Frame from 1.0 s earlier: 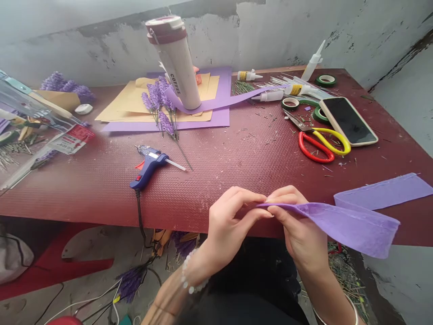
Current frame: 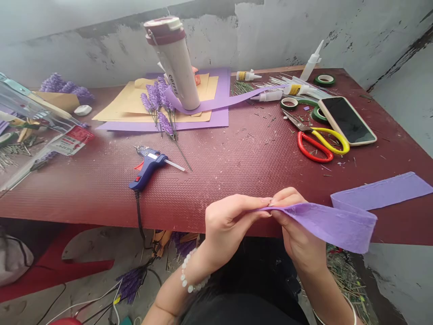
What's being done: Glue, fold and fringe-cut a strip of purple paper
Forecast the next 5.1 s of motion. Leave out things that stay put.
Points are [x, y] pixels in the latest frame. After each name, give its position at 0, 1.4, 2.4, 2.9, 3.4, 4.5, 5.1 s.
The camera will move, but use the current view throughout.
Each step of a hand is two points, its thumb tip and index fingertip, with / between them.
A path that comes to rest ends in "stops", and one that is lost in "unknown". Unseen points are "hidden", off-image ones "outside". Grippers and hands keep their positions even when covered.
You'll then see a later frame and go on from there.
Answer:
long purple paper strip: [352, 230] [340, 224] [335, 228] [336, 219] [342, 211] [337, 223] [337, 220]
left hand: [272, 211]/[274, 207] [263, 207]/[278, 204] [271, 209]/[272, 211] [266, 207]/[274, 210] [280, 216]/[276, 199] [273, 209]/[273, 210] [271, 209]/[275, 209]

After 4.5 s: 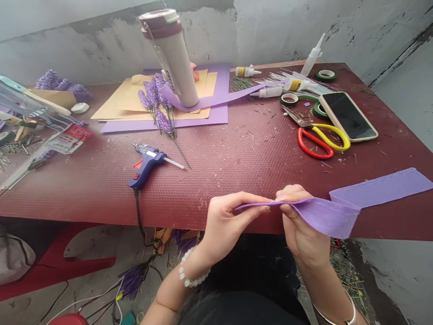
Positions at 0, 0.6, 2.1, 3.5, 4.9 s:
long purple paper strip: [337, 219] [338, 217] [340, 223] [345, 208] [333, 220]
left hand: [272, 206]/[273, 207] [270, 206]/[274, 206] [266, 203]/[272, 205] [267, 199]/[266, 201] [269, 206]/[269, 196]
right hand: [279, 200]/[280, 203] [282, 200]/[281, 204] [269, 199]/[272, 205] [268, 196]/[271, 205] [268, 199]/[268, 201]

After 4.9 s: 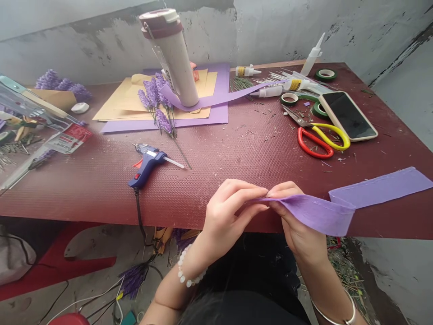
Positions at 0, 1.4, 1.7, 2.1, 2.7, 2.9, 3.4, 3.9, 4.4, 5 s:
long purple paper strip: [333, 218] [327, 206] [326, 208] [324, 204] [322, 196] [321, 196] [319, 195] [318, 205] stops
left hand: [269, 205]/[270, 195] [268, 206]/[264, 193] [269, 202]/[265, 202] [254, 193]/[256, 198] [249, 190]/[254, 196] [256, 193]/[256, 194] [259, 195]/[259, 198] [263, 201]/[260, 205] [263, 203]/[261, 208] [265, 204]/[263, 208]
right hand: [268, 198]/[268, 200] [269, 195]/[272, 198] [265, 199]/[269, 201] [280, 201]/[273, 181] [277, 188]/[268, 187] [276, 187]/[269, 187] [266, 205]/[265, 186] [261, 202]/[266, 203] [266, 204]/[268, 204] [265, 209]/[267, 202]

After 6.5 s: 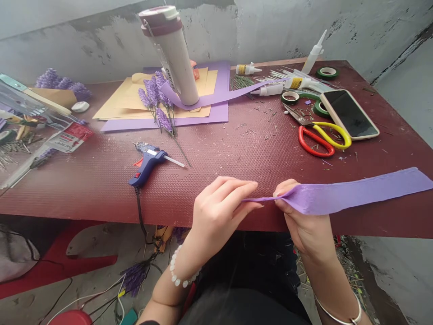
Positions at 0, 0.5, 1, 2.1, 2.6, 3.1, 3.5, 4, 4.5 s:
left hand: [264, 199]/[259, 190] [255, 189]/[260, 194] [248, 190]/[255, 193] [261, 200]/[260, 207] [261, 201]/[260, 206] [258, 193]/[258, 198] [254, 194]/[258, 191] [259, 197]/[266, 189] [259, 196]/[263, 197]
right hand: [272, 194]/[278, 196] [280, 192]/[270, 182] [275, 183]/[269, 185] [258, 202]/[264, 200] [262, 196]/[265, 201] [272, 194]/[266, 189] [275, 188]/[274, 191] [276, 188]/[275, 190] [279, 187]/[281, 186]

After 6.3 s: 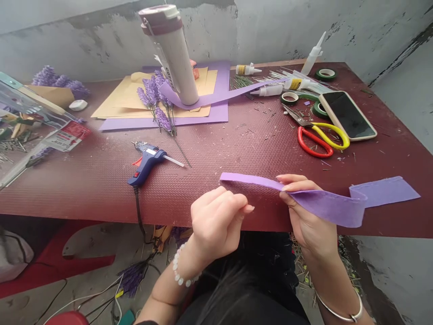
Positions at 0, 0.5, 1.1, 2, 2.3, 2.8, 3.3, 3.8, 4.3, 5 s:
long purple paper strip: [321, 205] [323, 218] [326, 211] [333, 197] [332, 208] stops
left hand: [251, 203]/[250, 215] [268, 202]/[266, 183] [262, 201]/[248, 183] [265, 201]/[266, 205] [265, 201]/[268, 205] [269, 202]/[271, 207] [271, 205]/[267, 206] [270, 203]/[266, 205] [270, 209]/[263, 197] [252, 200]/[261, 195]
right hand: [276, 189]/[284, 193] [269, 201]/[279, 204] [279, 197]/[286, 201] [265, 201]/[268, 198] [264, 204]/[269, 205] [271, 200]/[271, 205] [269, 198]/[269, 204] [271, 199]/[270, 203] [281, 197]/[282, 201] [289, 196]/[290, 195]

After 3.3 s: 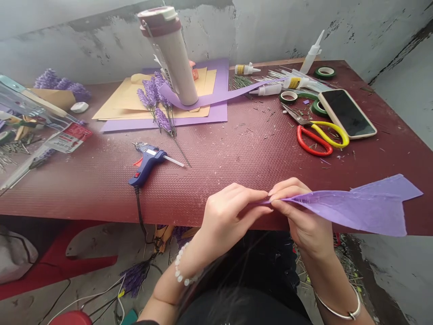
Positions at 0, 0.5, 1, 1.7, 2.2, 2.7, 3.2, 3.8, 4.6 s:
long purple paper strip: [328, 205] [329, 205] [329, 208] [329, 206] [328, 198] [330, 213] [332, 210] [332, 211] [325, 226]
left hand: [270, 203]/[266, 204] [269, 201]/[265, 203] [269, 207]/[262, 195] [251, 198]/[260, 193] [264, 207]/[267, 188] [266, 206]/[268, 210] [266, 200]/[264, 211] [263, 198]/[261, 209] [270, 201]/[263, 197]
right hand: [268, 197]/[268, 203] [270, 197]/[269, 201] [280, 195]/[280, 199] [288, 193]/[289, 193] [296, 188]/[298, 188] [273, 207]/[260, 189] [270, 207]/[256, 192] [280, 212]/[255, 188] [278, 204]/[260, 184]

